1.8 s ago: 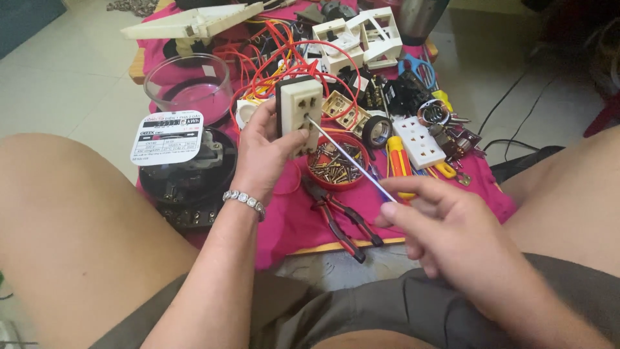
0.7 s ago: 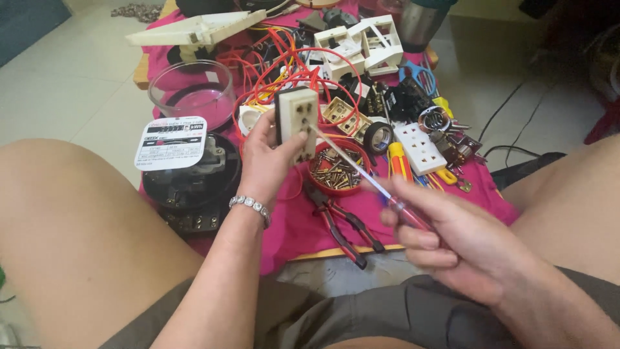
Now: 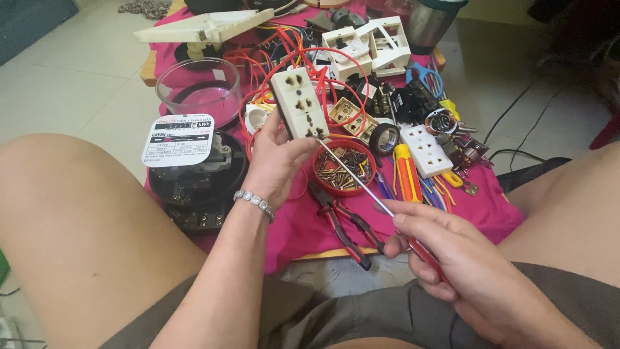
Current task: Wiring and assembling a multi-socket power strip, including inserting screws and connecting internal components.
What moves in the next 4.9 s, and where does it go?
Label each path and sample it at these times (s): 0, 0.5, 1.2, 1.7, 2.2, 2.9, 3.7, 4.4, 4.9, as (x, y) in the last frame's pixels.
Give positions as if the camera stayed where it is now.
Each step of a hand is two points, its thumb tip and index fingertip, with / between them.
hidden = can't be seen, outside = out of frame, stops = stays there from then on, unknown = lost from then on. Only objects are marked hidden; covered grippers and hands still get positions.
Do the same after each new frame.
cream power strip with black base: (299, 107) (309, 105) (318, 109) (317, 109) (316, 104) (344, 124) (308, 138) stops
red-handled screwdriver: (386, 209) (385, 211) (387, 210) (388, 197) (434, 170) (369, 172) (373, 198) (371, 197) (377, 197)
left hand: (309, 147)/(291, 101) (310, 155)/(292, 92) (309, 158)/(299, 93) (307, 157)/(299, 93) (309, 141)/(298, 97) (332, 135)/(313, 116) (301, 135)/(298, 116) stops
right hand: (405, 219)/(385, 207) (404, 221)/(386, 208) (406, 219)/(388, 207) (410, 231)/(405, 206) (431, 198)/(424, 190) (370, 129)/(358, 142) (389, 221)/(376, 195) (389, 213)/(374, 195) (386, 226)/(377, 198)

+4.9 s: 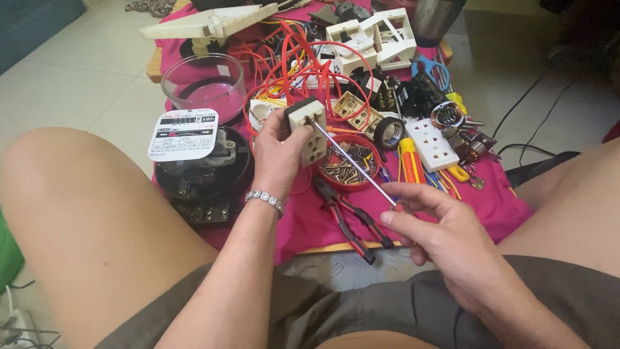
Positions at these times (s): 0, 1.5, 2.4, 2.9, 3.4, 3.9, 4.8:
cream power strip with black base: (310, 132) (308, 129) (326, 129) (325, 120) stops
red-handled screwdriver: (380, 190) (381, 188) (387, 202) (374, 139) (353, 118) (355, 110) (354, 112)
left hand: (305, 132)/(302, 113) (308, 135)/(300, 113) (321, 147)/(328, 121) (329, 140)/(322, 108) (328, 142)/(321, 111) (332, 142)/(319, 111) (334, 141)/(319, 110)
right hand: (388, 219)/(380, 191) (397, 204)/(391, 192) (389, 216)/(382, 202) (359, 141)/(361, 149) (336, 130)/(346, 132) (340, 125)/(344, 129) (340, 123)/(342, 128)

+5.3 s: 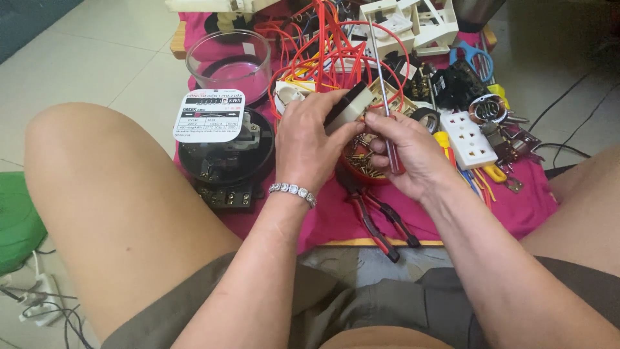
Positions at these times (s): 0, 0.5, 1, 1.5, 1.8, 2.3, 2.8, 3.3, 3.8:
right hand: (368, 110)/(369, 115) (370, 109)/(364, 120) (368, 108)/(371, 114) (376, 99)/(367, 113) (371, 100)/(368, 116) (373, 107)/(364, 120) (376, 100)/(366, 116) (369, 109)/(370, 112) (374, 102)/(364, 120)

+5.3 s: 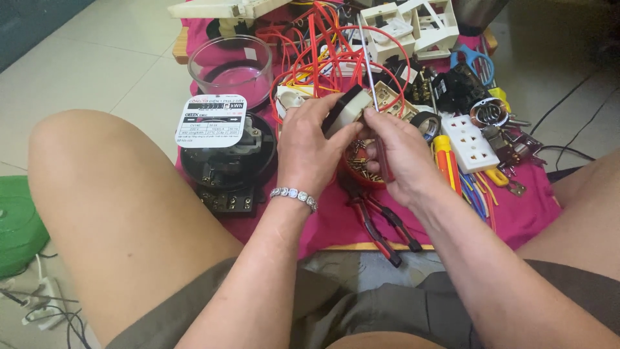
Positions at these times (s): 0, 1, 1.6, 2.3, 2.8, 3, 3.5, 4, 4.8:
cream power strip with black base: (347, 111) (345, 111) (320, 109) (328, 113) (324, 108) (326, 107) (323, 110) stops
red-handled screwdriver: (375, 103) (385, 100) (395, 174) (397, 178) (405, 172) (407, 179) (404, 171) (406, 171) (437, 118)
left hand: (357, 128)/(342, 97) (358, 126)/(340, 96) (309, 107)/(305, 89) (317, 111)/(314, 94) (319, 111)/(312, 91) (319, 110)/(313, 88) (318, 112)/(312, 90) (323, 111)/(313, 91) (312, 94)/(304, 102)
right hand: (369, 110)/(359, 121) (369, 113)/(370, 115) (405, 208)/(394, 173) (414, 198)/(392, 172) (424, 199)/(409, 173) (435, 190)/(406, 177) (417, 200)/(404, 174) (420, 209)/(410, 180) (431, 150)/(430, 128)

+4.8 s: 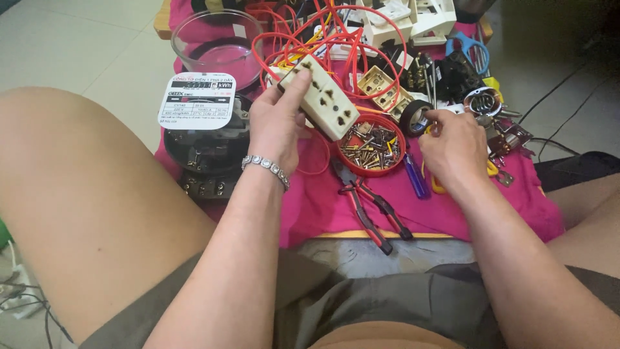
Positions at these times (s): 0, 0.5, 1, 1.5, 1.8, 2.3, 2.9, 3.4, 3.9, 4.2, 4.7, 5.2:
cream power strip with black base: (320, 97) (333, 109) (338, 103) (315, 104) stops
red-handled screwdriver: (435, 105) (437, 89) stops
left hand: (308, 74)/(299, 84) (322, 77)/(318, 82) (331, 70)/(309, 80) (305, 75)/(301, 82) (303, 73)/(300, 81) (315, 76)/(305, 79) (322, 82)/(306, 81) stops
right hand: (428, 137)/(427, 116) (346, 118)/(340, 112) (353, 109)/(345, 109) (398, 111)/(397, 103) (393, 115)/(392, 106) (389, 120)/(387, 111) (385, 123)/(382, 113) (384, 125)/(381, 115) (382, 126)/(378, 115) stops

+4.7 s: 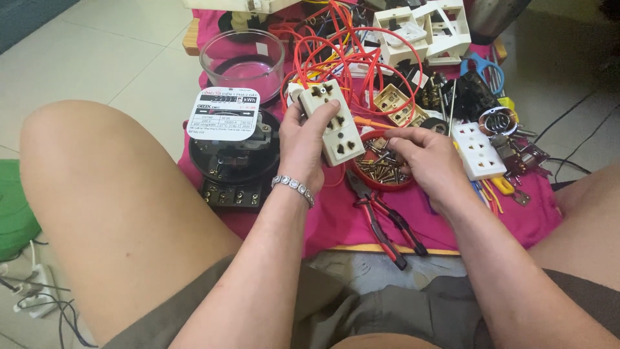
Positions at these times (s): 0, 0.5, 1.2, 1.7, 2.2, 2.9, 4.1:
left hand: (337, 102)/(320, 99) (336, 101)/(320, 98) (338, 101)/(321, 99) (297, 87)/(308, 94) (328, 95)/(317, 97) (331, 99)/(319, 91) (332, 101)/(319, 91)

